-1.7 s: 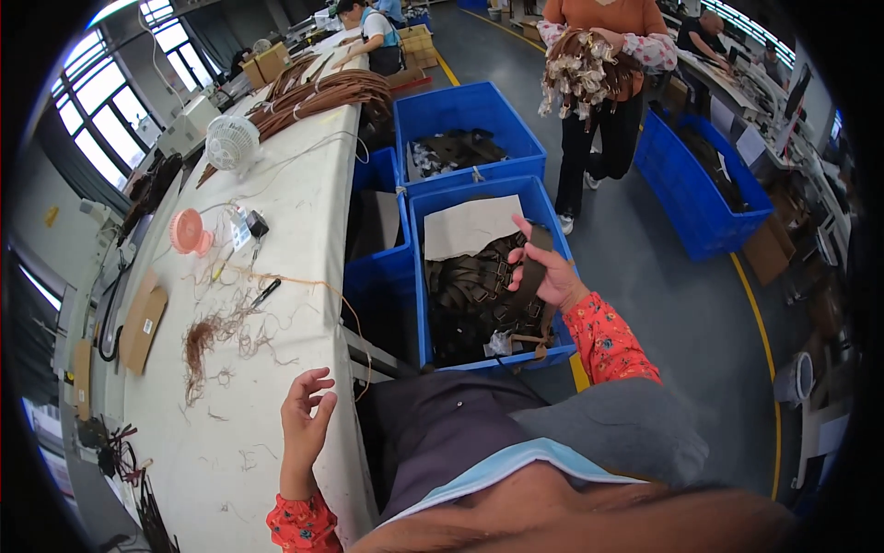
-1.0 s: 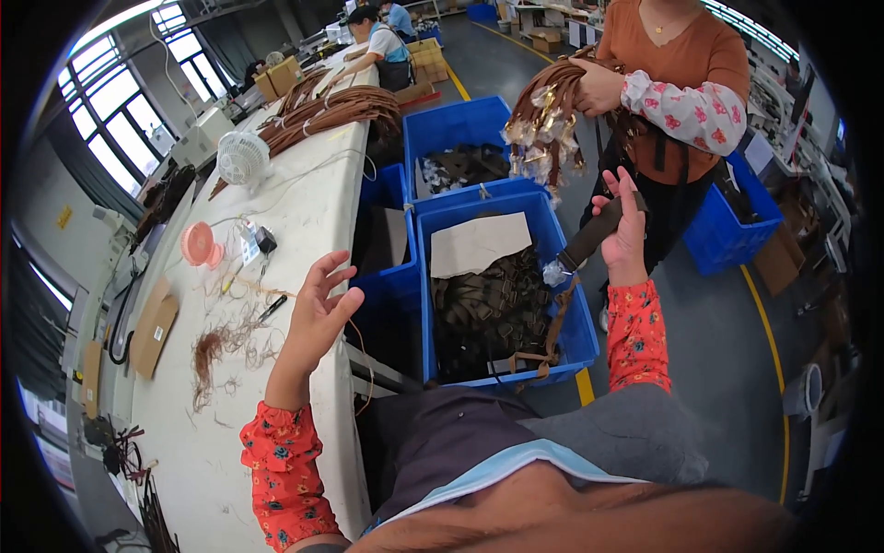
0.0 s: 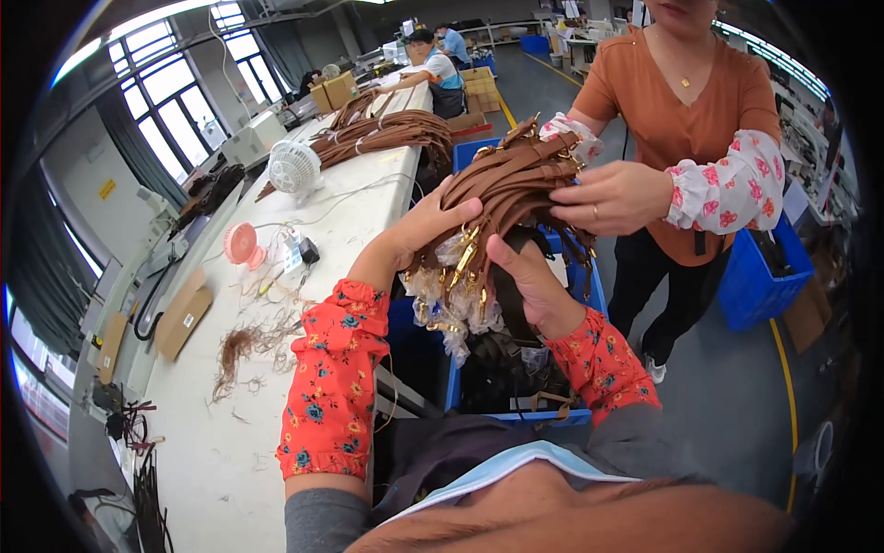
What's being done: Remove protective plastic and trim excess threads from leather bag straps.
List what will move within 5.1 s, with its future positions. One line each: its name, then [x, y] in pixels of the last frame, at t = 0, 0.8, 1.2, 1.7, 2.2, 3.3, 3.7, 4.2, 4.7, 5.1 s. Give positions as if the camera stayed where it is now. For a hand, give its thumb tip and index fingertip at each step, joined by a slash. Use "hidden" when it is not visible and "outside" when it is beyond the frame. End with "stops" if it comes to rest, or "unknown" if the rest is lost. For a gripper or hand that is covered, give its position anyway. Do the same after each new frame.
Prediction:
dark olive webbing strap: [512, 301] [604, 259] [681, 242] hidden hidden hidden hidden hidden hidden hidden
bundle of brown leather straps with gold clasps: [500, 205] [527, 302] [534, 324] [472, 334] [182, 477] outside [241, 552] [242, 546] [244, 532] [237, 528]
left hand: [483, 202]/[470, 179] [533, 319]/[536, 302] [539, 349]/[542, 324] [492, 363]/[495, 333] [302, 419]/[294, 354] [252, 504]/[254, 480] [259, 492]/[255, 478] [259, 492]/[255, 478] [258, 499]/[256, 483] [256, 511]/[256, 493]
right hand: [495, 240]/[472, 241] [534, 349]/[533, 299] [541, 367]/[573, 306] [496, 374]/[505, 320] [328, 406]/[301, 334] [247, 507]/[224, 509] [242, 482]/[216, 499] [241, 447]/[222, 467] [271, 436]/[252, 439] [275, 459]/[250, 463]

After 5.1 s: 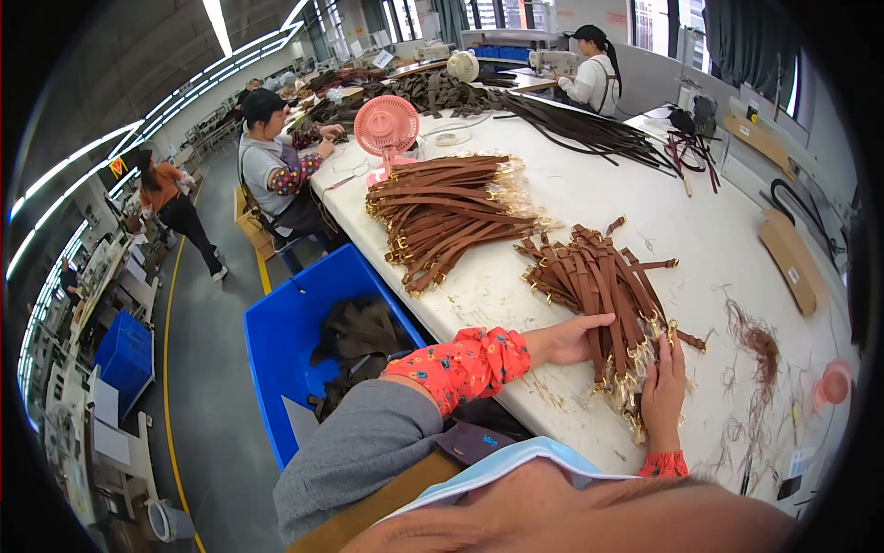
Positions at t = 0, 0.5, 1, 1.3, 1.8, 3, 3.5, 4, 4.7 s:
bundle of brown leather straps with gold clasps: [610, 301] [610, 305] [608, 304] [610, 301] [614, 295] [636, 302] [636, 307] [621, 297] [639, 276]
black thread snips: [746, 478] [746, 478] [746, 478] hidden hidden hidden [738, 477] [761, 458] [664, 365]
left hand: [614, 313]/[631, 319] [613, 311]/[631, 317] [615, 314]/[631, 319] [618, 316]/[631, 319] [631, 315]/[639, 317] [616, 300]/[652, 290] [584, 335]/[635, 306] [601, 355]/[629, 319] [634, 330]/[647, 315]
right hand: [656, 367]/[664, 335] [654, 365]/[663, 332] [657, 366]/[664, 334] [659, 370]/[667, 339] [677, 353]/[674, 325] [734, 459]/[740, 447] [733, 492]/[742, 479] [756, 460]/[761, 450] [667, 374]/[673, 343]

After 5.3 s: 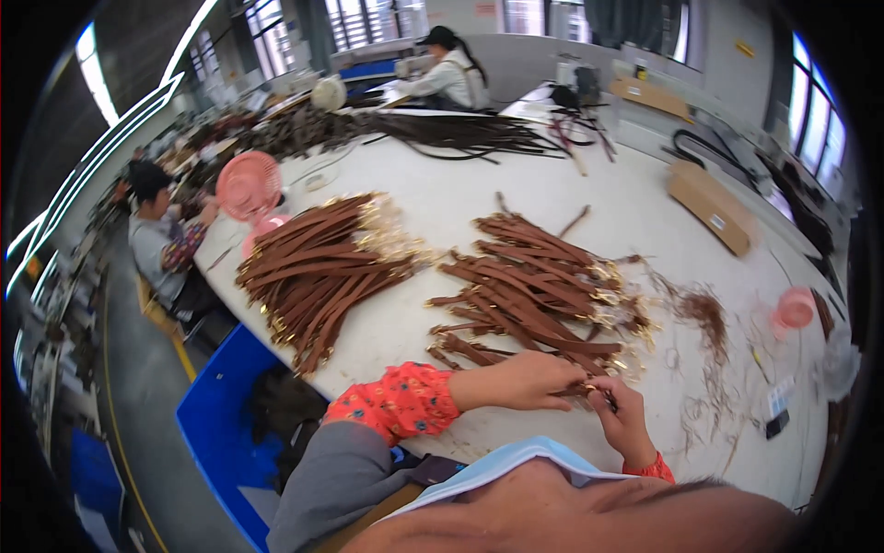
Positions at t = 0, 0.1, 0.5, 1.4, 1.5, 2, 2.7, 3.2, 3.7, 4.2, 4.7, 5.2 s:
bundle of brown leather straps with gold clasps: [536, 297] [545, 301] [530, 305] [549, 312] [546, 310] [548, 310] [552, 311] [559, 309] [552, 317] stops
black thread snips: [605, 398] [602, 408] [596, 409] [582, 410] [576, 409] [554, 404] [618, 384] [651, 382] [598, 404] [573, 410] [613, 393] [571, 411]
left hand: [564, 405]/[581, 379] [567, 413]/[578, 394] [564, 414]/[574, 395] [535, 429]/[557, 425] [534, 429]/[555, 426] [533, 430]/[553, 428] [548, 387]/[584, 371] [581, 351]/[608, 337] [526, 424]/[548, 422] [527, 428]/[549, 428] [517, 438]/[542, 436] [507, 440]/[536, 442]
right hand: [593, 394]/[593, 383] [587, 407]/[585, 399] [597, 386]/[586, 383] [583, 419]/[586, 402] [580, 417]/[582, 402] [568, 412]/[566, 394] [614, 383]/[622, 356] [641, 368]/[645, 353] [594, 409]/[602, 388] [586, 421]/[580, 408] [600, 401]/[612, 383] [575, 420]/[583, 408]

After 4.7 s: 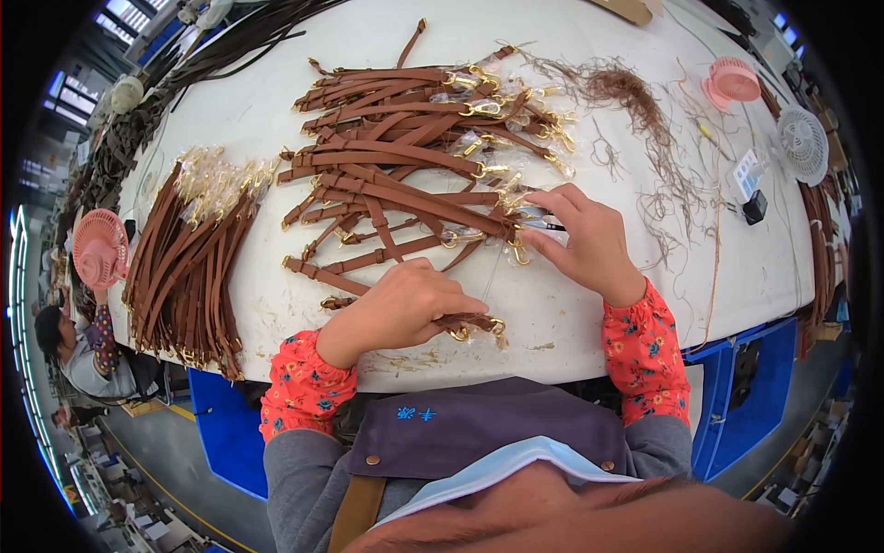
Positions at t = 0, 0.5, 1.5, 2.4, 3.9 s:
black thread snips: [540, 221] [500, 263] [530, 246] [518, 222] [494, 216]
left hand: [455, 322]/[481, 308] [444, 333]/[475, 323] [431, 296]/[454, 284] [415, 251]/[423, 240] [411, 234]/[446, 193]
right hand: [529, 236]/[533, 210] [510, 270]/[512, 254] [515, 260]/[513, 228] [507, 231]/[507, 201] [490, 231]/[487, 199]

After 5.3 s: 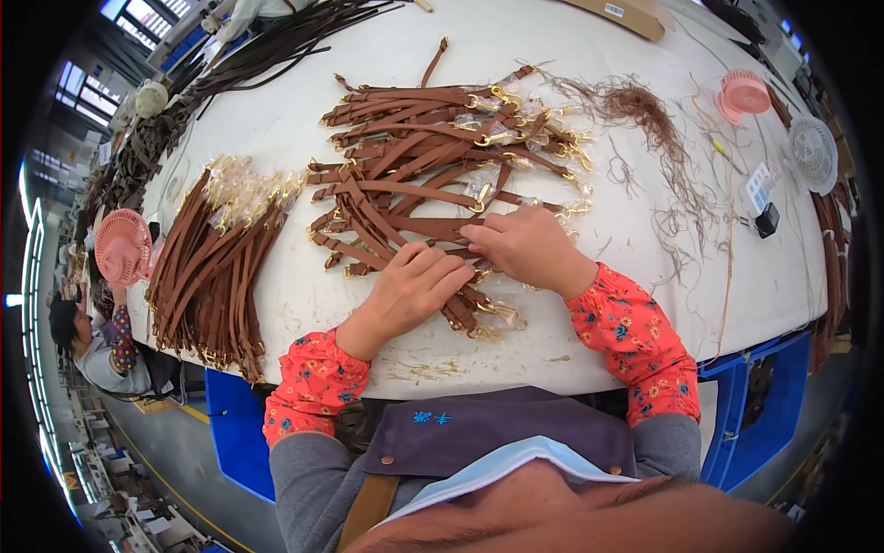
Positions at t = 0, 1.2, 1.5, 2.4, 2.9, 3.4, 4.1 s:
black thread snips: hidden [553, 250] [523, 270] [545, 235] [520, 226] [521, 228] [520, 210]
left hand: [450, 285]/[467, 267] [477, 296]/[498, 283] [473, 299]/[496, 285] [459, 265]/[475, 246] [463, 283]/[491, 255] [470, 292]/[498, 269] [448, 302]/[468, 292]
right hand: [479, 249]/[477, 235] [551, 257]/[547, 239] [532, 280]/[526, 266] [535, 248]/[536, 224] [530, 231]/[527, 215] [529, 241]/[525, 227] [514, 219]/[503, 192]

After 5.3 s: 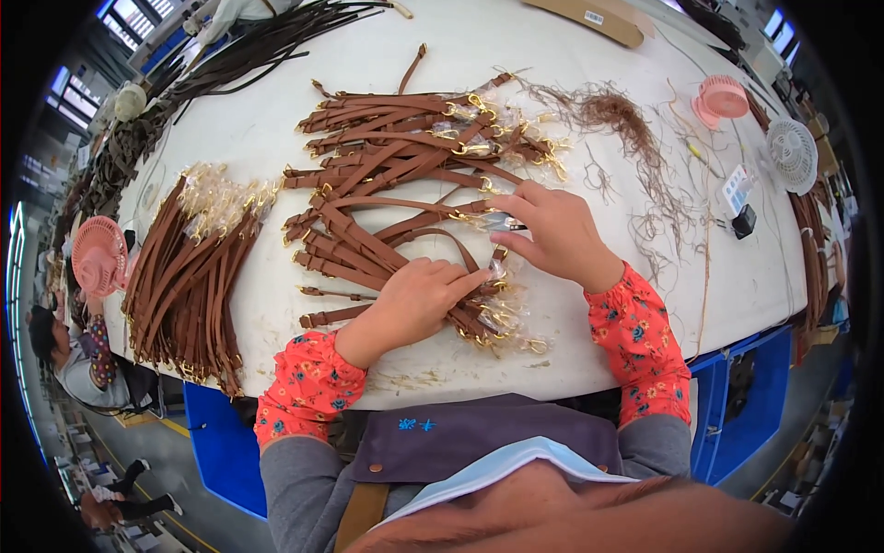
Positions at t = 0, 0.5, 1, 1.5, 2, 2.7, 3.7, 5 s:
black thread snips: [506, 221] [540, 222] [515, 227] [524, 217] [521, 278] hidden [502, 212] [524, 240]
left hand: [446, 306]/[489, 272] [451, 302]/[487, 272] [450, 303]/[490, 273] [437, 324]/[484, 307] [431, 314]/[470, 298] [423, 308]/[433, 295] [404, 311]/[443, 284] [425, 317]/[469, 284]
right hand: [506, 234]/[498, 209] [529, 231]/[540, 220] [503, 233]/[521, 226] [505, 227]/[520, 221] [506, 293]/[512, 275] [463, 183]/[463, 167] [496, 220]/[492, 195] [520, 257]/[517, 232]

